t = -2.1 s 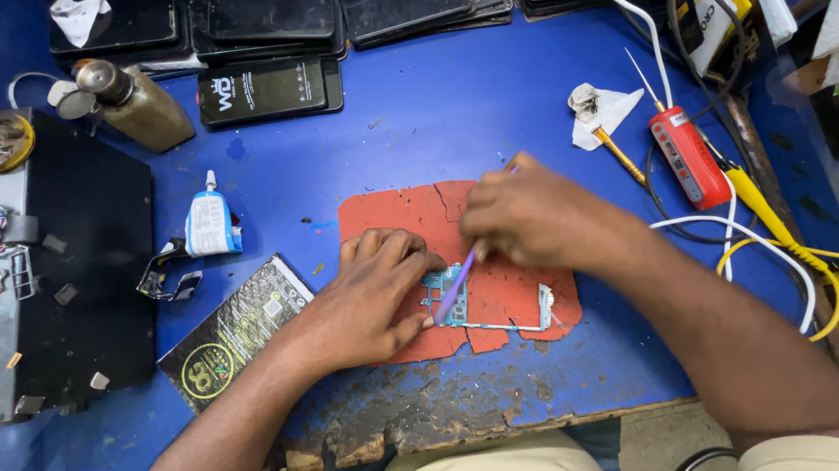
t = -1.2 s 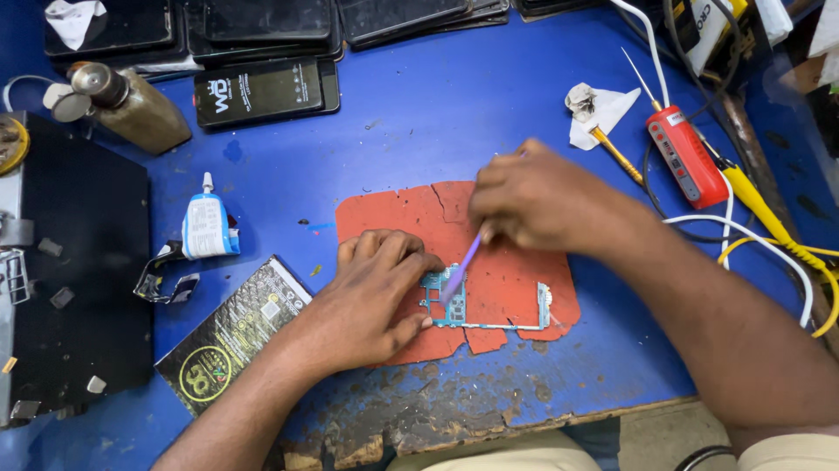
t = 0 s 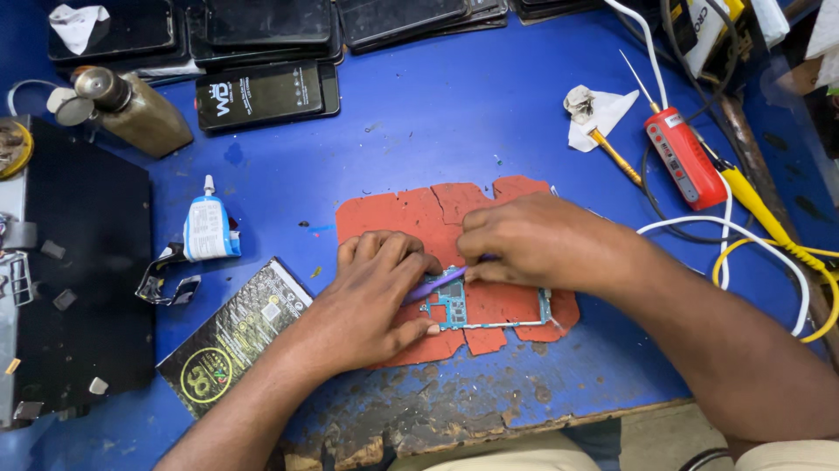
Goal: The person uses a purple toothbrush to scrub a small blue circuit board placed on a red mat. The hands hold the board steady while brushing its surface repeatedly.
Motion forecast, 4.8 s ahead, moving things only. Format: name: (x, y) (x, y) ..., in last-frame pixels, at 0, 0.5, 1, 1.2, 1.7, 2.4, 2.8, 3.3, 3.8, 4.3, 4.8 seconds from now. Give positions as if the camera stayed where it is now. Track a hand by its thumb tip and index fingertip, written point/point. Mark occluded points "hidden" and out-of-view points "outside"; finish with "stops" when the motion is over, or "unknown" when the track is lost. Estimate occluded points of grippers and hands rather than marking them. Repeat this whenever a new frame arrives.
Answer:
purple toothbrush: (451, 276) (476, 265) (468, 263) (472, 263) (456, 271) (459, 269) (453, 275) (467, 272) (478, 261) (455, 274) (477, 265)
right hand: (476, 277)/(490, 254) (494, 278)/(500, 257) (489, 267)/(494, 244) (495, 275)/(493, 254) (493, 274)/(488, 261) (497, 270)/(490, 256) (492, 275)/(485, 260) (495, 276)/(486, 267) (507, 268)/(499, 255) (495, 273)/(487, 258) (510, 272)/(496, 263)

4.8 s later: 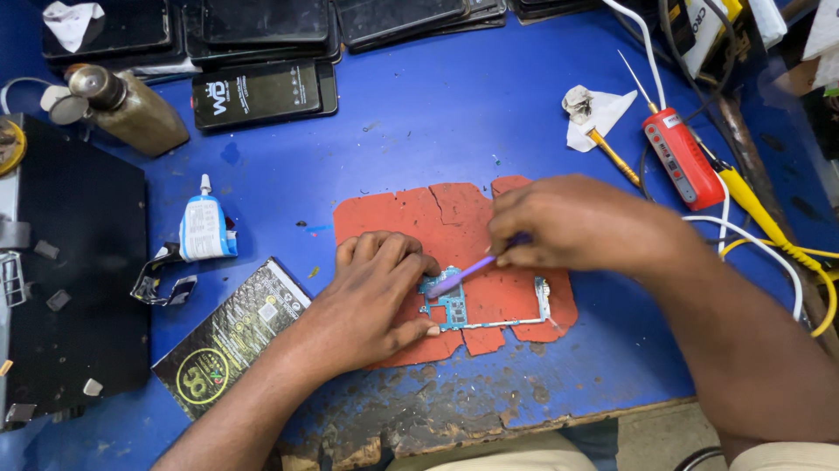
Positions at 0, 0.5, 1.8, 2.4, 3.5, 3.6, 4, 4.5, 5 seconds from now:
purple toothbrush: (476, 267) (463, 273) (493, 264) (472, 282) (487, 263) (478, 263) (474, 266) (469, 270) (488, 261)

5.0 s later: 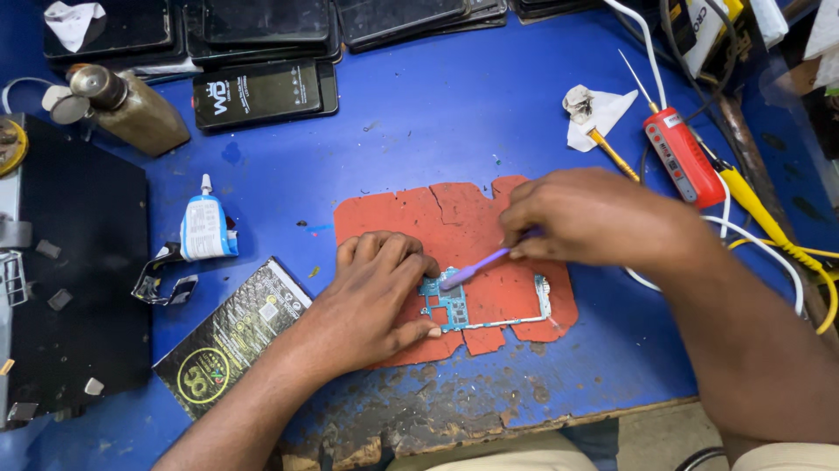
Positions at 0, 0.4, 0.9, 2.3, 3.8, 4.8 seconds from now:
purple toothbrush: (488, 260) (477, 262) (465, 270) (459, 272) (468, 269) (460, 274)

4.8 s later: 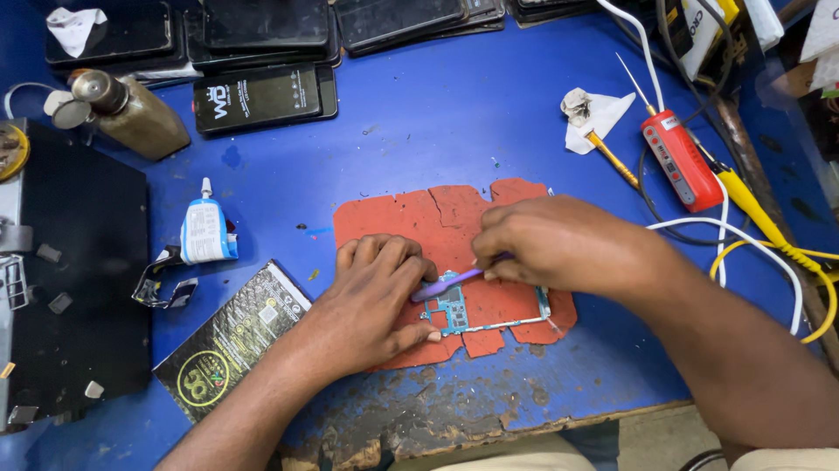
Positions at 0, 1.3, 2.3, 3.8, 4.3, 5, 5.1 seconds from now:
purple toothbrush: (460, 277) (466, 273) (465, 274) (477, 271) (467, 273) (473, 269) (453, 279)

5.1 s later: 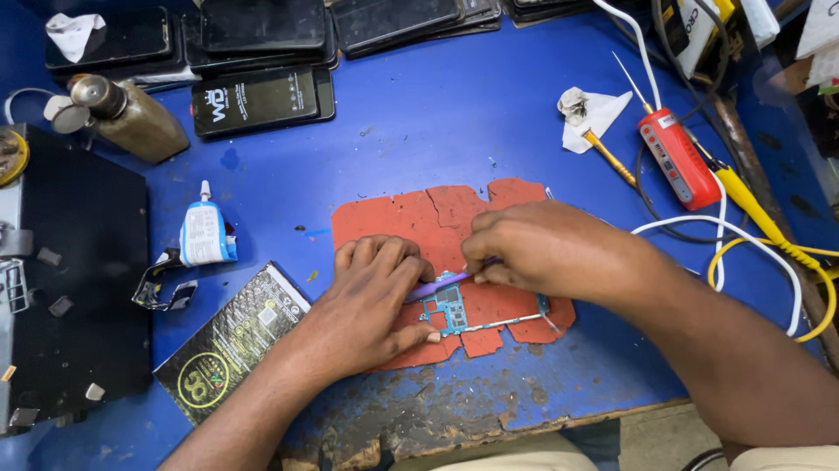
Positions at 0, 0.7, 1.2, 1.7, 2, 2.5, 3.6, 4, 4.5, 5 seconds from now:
purple toothbrush: (451, 279) (453, 280) (478, 270) (464, 276) (479, 268) (457, 281) (465, 280) stops

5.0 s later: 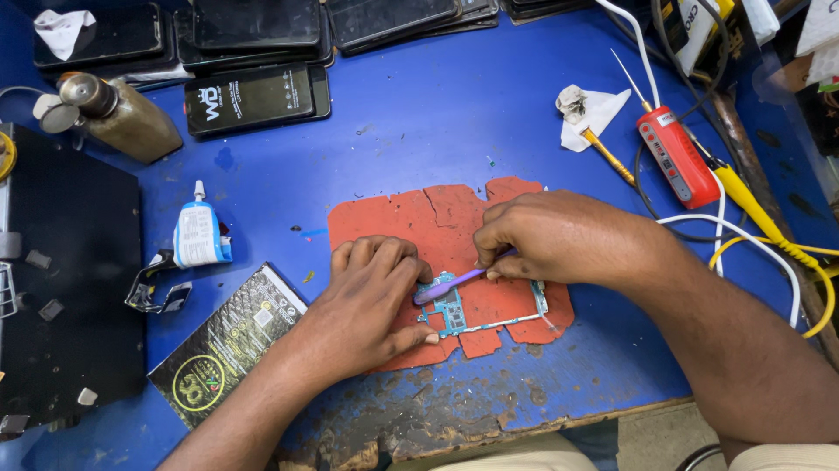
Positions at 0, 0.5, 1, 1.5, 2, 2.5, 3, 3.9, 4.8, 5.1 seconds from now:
purple toothbrush: (463, 277) (464, 277) (463, 278) (462, 277) (453, 282) (471, 276) (474, 270) (470, 276) (465, 276) (482, 267)

